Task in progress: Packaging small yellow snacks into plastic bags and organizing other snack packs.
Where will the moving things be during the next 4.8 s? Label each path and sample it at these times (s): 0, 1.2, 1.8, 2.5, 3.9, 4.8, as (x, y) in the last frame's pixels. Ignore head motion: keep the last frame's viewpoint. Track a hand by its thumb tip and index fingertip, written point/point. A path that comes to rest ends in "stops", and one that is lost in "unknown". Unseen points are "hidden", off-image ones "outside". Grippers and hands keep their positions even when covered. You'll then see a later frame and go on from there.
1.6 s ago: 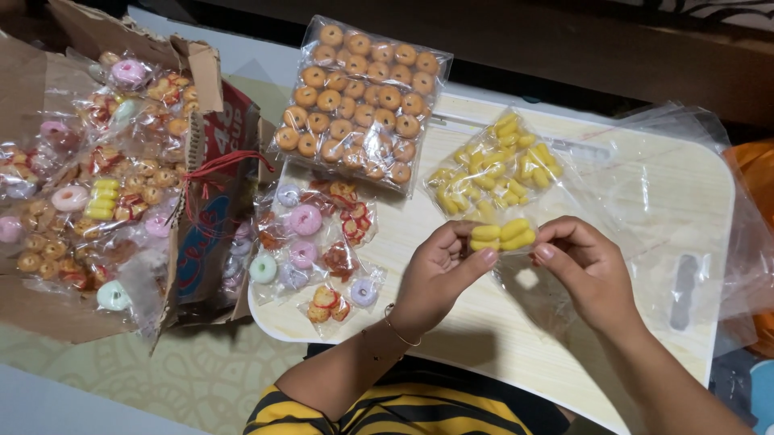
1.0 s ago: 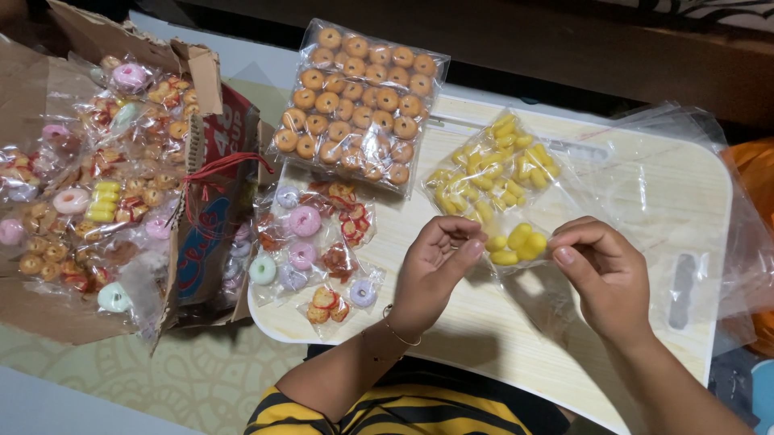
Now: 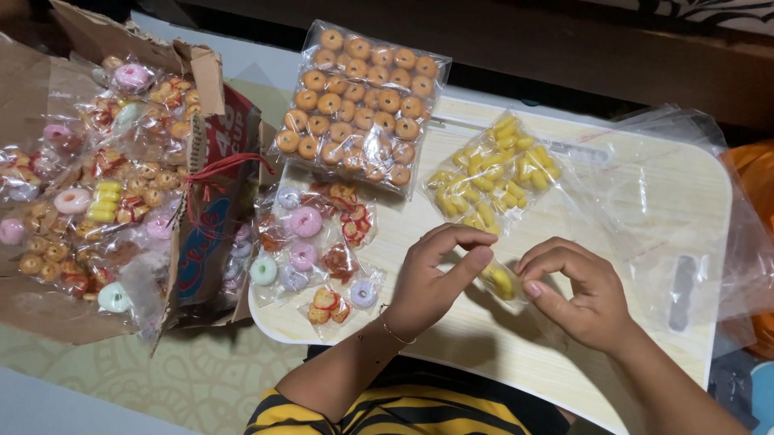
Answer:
small clear packet of yellow snacks: (501, 282) (498, 277) (492, 247) (497, 228) (689, 269) (570, 299)
large clear bag of yellow snack packets: (502, 186) (502, 186) (502, 186) (502, 186) (512, 200) (520, 194)
left hand: (489, 251)/(493, 238) (481, 253)/(475, 257) (453, 238)/(463, 221) (496, 261)/(501, 259) (562, 302)/(566, 291) (529, 259)/(530, 235)
right hand: (525, 281)/(525, 280) (538, 269)/(534, 269) (523, 259)/(516, 255) (540, 250)/(533, 252) (694, 290)/(728, 274) (579, 336)/(579, 295)

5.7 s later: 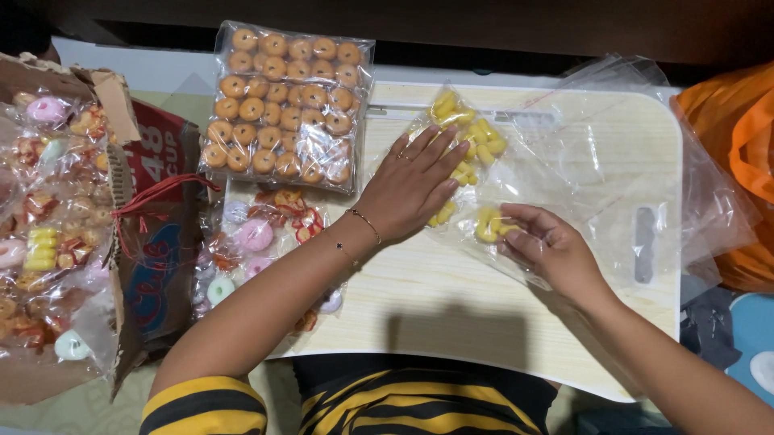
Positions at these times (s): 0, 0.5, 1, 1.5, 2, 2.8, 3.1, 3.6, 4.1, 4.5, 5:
small clear packet of yellow snacks: (491, 225) (492, 195) (478, 191) (468, 176) (466, 176) (474, 171) (474, 165) (470, 167) (470, 167) (470, 167) hidden
large clear bag of yellow snack packets: (468, 173) (469, 176) (469, 174) (466, 172) (466, 174) (465, 173) (465, 173) (465, 174) (466, 172) (464, 171) (452, 171)
left hand: (454, 185)/(467, 148) (453, 185)/(466, 149) (455, 192)/(469, 154) (453, 188)/(468, 150) (445, 188)/(469, 151) (442, 187)/(468, 151) (443, 189)/(470, 152) (442, 189)/(471, 152) (445, 189)/(469, 150) (443, 185)/(468, 142) (452, 317)/(465, 293)
right hand: (511, 238)/(512, 207) (515, 209)/(506, 182) (480, 193)/(498, 182) (470, 217)/(467, 197) (464, 220)/(458, 190) (473, 225)/(474, 186) (465, 224)/(471, 180) (468, 225)/(466, 193) (456, 231)/(452, 187) (499, 259)/(483, 214) (580, 318)/(566, 293)

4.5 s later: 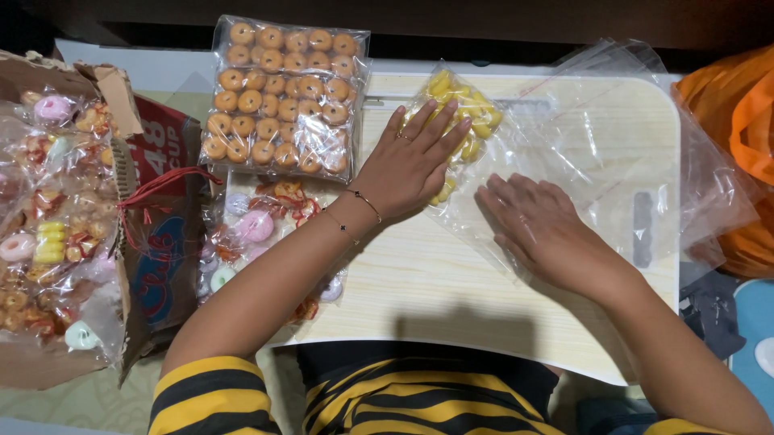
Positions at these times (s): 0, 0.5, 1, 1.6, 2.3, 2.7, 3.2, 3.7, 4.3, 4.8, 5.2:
small clear packet of yellow snacks: hidden hidden hidden hidden hidden hidden hidden (67, 140) (64, 142) outside (424, 233)
large clear bag of yellow snack packets: (464, 155) (447, 151) stops
left hand: (443, 168)/(468, 125) (453, 296)/(466, 273) (418, 358)/(416, 344) (146, 258)/(144, 248) (107, 216)/(95, 187) (24, 143)/(37, 155) (12, 158)/(7, 157) (27, 148)/(5, 135) (61, 152)/(43, 154) outside (407, 256)/(401, 242)
right hand: (500, 241)/(484, 197) (581, 297)/(567, 273) (466, 315)/(456, 298) (422, 316)/(413, 308) (421, 315)/(412, 310) (420, 317)/(411, 310) (417, 315)/(408, 307) (416, 316)/(405, 310) (419, 316)/(409, 315) (418, 317)/(410, 312) (480, 293)/(474, 276)

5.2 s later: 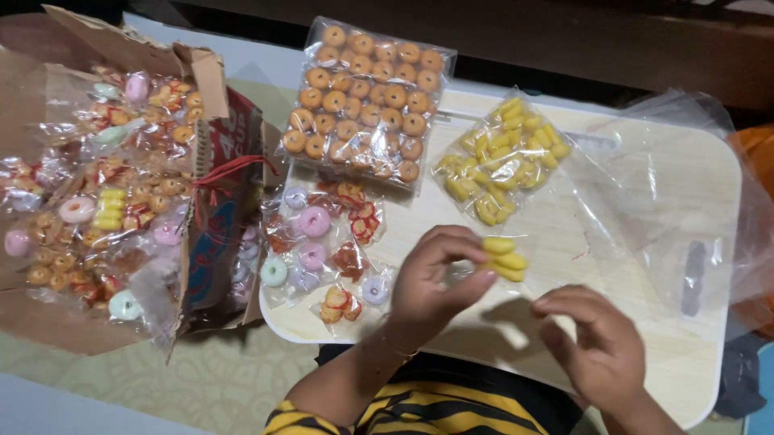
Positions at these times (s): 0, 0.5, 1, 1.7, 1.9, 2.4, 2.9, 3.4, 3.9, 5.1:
small clear packet of yellow snacks: (503, 259) (538, 255) (543, 269) (531, 288) (534, 288) (533, 270) (533, 267) (546, 274) (545, 271) (556, 274)
left hand: (486, 278)/(481, 264) (527, 272)/(508, 231) (543, 284)/(530, 261) (545, 293)/(540, 276) (552, 296)/(543, 277) (534, 274)/(525, 257) (534, 276)/(523, 263) (540, 287)/(531, 269) (535, 281)/(529, 261) (493, 243)/(498, 219)
right hand: (543, 324)/(538, 306) (552, 281)/(568, 234) (547, 284)/(553, 257) (549, 296)/(551, 270) (553, 296)/(553, 278) (556, 285)/(560, 260) (553, 286)/(561, 260) (557, 286)/(558, 266) (558, 289)/(566, 268) (571, 288)/(578, 265)

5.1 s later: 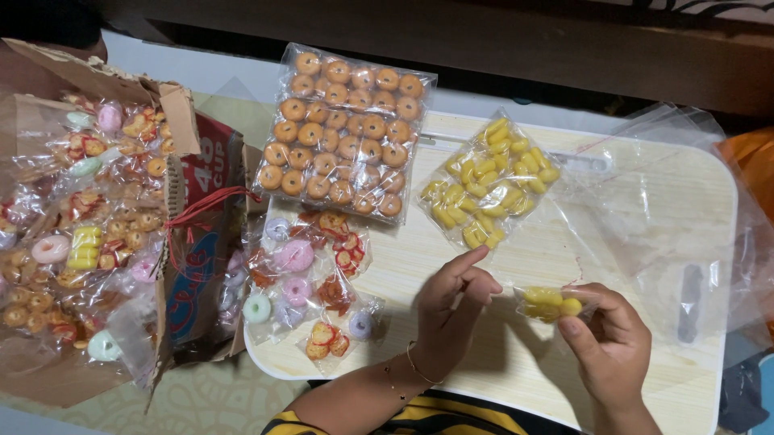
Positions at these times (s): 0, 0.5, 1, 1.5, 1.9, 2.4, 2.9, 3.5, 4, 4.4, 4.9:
small clear packet of yellow snacks: (549, 303) (548, 303) (545, 305) (544, 305) (544, 305) (544, 306) (549, 305) (543, 304) stops
left hand: (481, 281)/(487, 252) (500, 295)/(506, 270) (520, 313)/(516, 302) (521, 311)/(515, 304) (522, 310)/(516, 304) (521, 311)/(515, 304) (524, 323)/(520, 296) (528, 330)/(515, 304) (526, 331)/(509, 312) (523, 324)/(505, 317) (525, 328)/(506, 318)
right hand: (565, 320)/(571, 295) (566, 318)/(572, 295) (563, 320)/(568, 296) (562, 320)/(565, 296) (562, 320)/(566, 297) (563, 320)/(566, 296) (565, 320)/(571, 296) (553, 321)/(554, 316) (549, 321)/(548, 316) (548, 326)/(544, 304) (542, 330)/(542, 308)

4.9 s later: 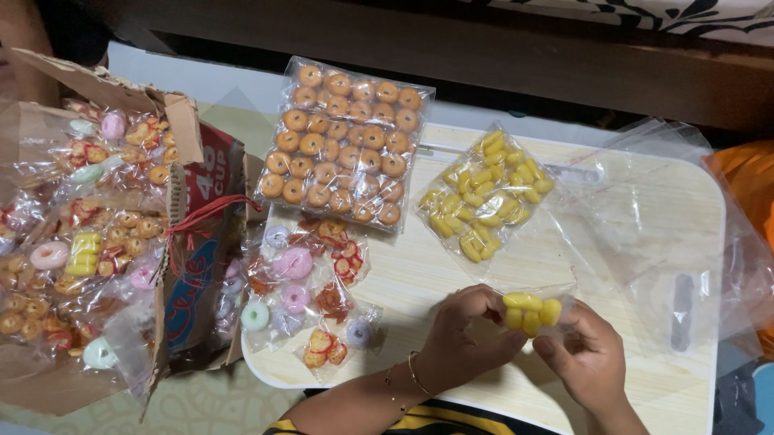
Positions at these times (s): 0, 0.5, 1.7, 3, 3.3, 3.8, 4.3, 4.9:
small clear packet of yellow snacks: (532, 312) (532, 312) (725, 331) (631, 340) (594, 323) (550, 279) stops
left hand: (521, 335)/(502, 325) (522, 336)/(503, 326) (546, 351)/(548, 332) (559, 322)/(548, 321) (586, 332)/(564, 332) (564, 347)/(560, 338) (547, 335)/(547, 337) (547, 340)/(546, 341)
right hand: (538, 337)/(537, 316) (537, 336)/(539, 319) (713, 346)/(737, 324) (637, 364)/(642, 349) (597, 352)/(603, 329) (568, 315)/(549, 291) (557, 315)/(553, 281) (557, 309)/(550, 282)

